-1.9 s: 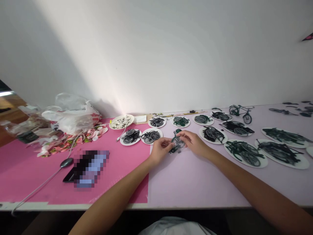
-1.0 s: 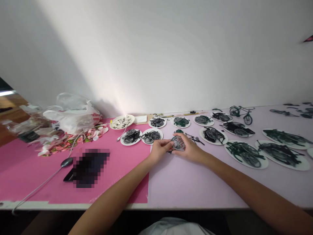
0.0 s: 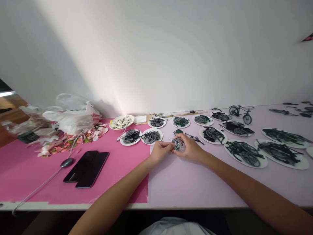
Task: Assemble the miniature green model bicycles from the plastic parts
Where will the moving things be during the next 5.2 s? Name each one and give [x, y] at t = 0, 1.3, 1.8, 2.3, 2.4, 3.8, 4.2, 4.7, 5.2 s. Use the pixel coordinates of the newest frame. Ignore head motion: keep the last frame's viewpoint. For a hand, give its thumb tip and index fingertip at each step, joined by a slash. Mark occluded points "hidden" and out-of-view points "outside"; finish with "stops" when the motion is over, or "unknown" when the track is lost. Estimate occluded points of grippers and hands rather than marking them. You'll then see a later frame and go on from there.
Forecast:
miniature spoked bicycle wheel: [179, 144] [168, 144] [171, 145] stops
miniature green bicycle frame: [191, 138] [181, 140] [179, 140] [179, 141] [179, 141] [175, 140] stops
left hand: [177, 144]/[176, 151] [167, 137]/[169, 137] [169, 138]/[170, 138] [168, 139]/[171, 139] [169, 139]/[171, 139] [171, 141]/[172, 140] [169, 140]/[170, 139] [171, 141]/[171, 137] [170, 142]/[172, 138]
right hand: [175, 151]/[176, 139] [183, 141]/[180, 142] [182, 143]/[177, 145] [182, 142]/[180, 140] [181, 144]/[179, 141] [178, 137]/[179, 136] [176, 139]/[178, 139] stops

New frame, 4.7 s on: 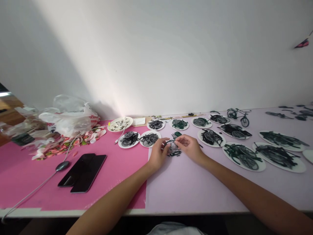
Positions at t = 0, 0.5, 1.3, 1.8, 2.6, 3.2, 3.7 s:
right hand: [175, 142]/[176, 141] [174, 142]/[176, 142] [174, 143]/[175, 142] [174, 144]/[174, 143] [173, 145]/[173, 142] [174, 145]/[170, 138] [174, 144]/[170, 139]

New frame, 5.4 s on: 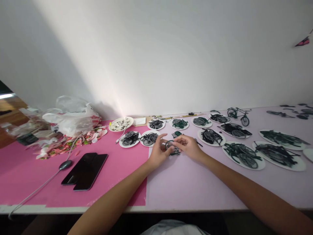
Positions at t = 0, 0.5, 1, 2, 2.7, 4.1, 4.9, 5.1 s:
miniature spoked bicycle wheel: [169, 146] [169, 143] [166, 141] [162, 139] [164, 140] [167, 143] stops
miniature green bicycle frame: [174, 144] [177, 141] [181, 141] [179, 141] [179, 143] [179, 143] [182, 140] [181, 140]
right hand: [173, 143]/[174, 143] [180, 134]/[178, 137] [185, 136]/[184, 137] [184, 142]/[182, 140] [185, 140]/[182, 142] [184, 143]/[180, 144] [185, 139]/[182, 136] [185, 139]/[181, 138]

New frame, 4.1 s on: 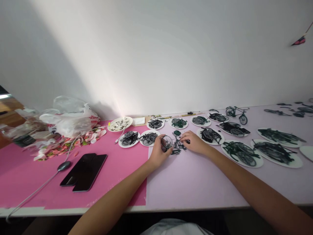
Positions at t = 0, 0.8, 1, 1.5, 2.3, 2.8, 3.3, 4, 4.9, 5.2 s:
right hand: [183, 142]/[179, 143] [184, 138]/[181, 135] [184, 138]/[180, 137] [184, 134]/[179, 135] [177, 137]/[172, 136] [175, 141]/[172, 140] [173, 142]/[174, 142] [173, 142]/[173, 143] [173, 143]/[174, 144] [173, 143]/[174, 145]

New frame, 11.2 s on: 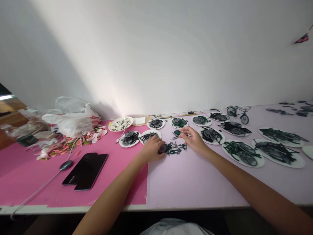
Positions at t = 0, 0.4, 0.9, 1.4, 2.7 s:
miniature green bicycle frame: [179, 139] [184, 140] [184, 140] [184, 140] [184, 145]
left hand: [165, 154]/[166, 146] [166, 153]/[167, 147] [167, 152]/[169, 147] [168, 152]/[169, 147] [168, 153]/[171, 140]
right hand: [180, 134]/[180, 132] [188, 133]/[185, 133] [193, 136]/[187, 136] [188, 138]/[187, 141] [190, 132]/[189, 132]

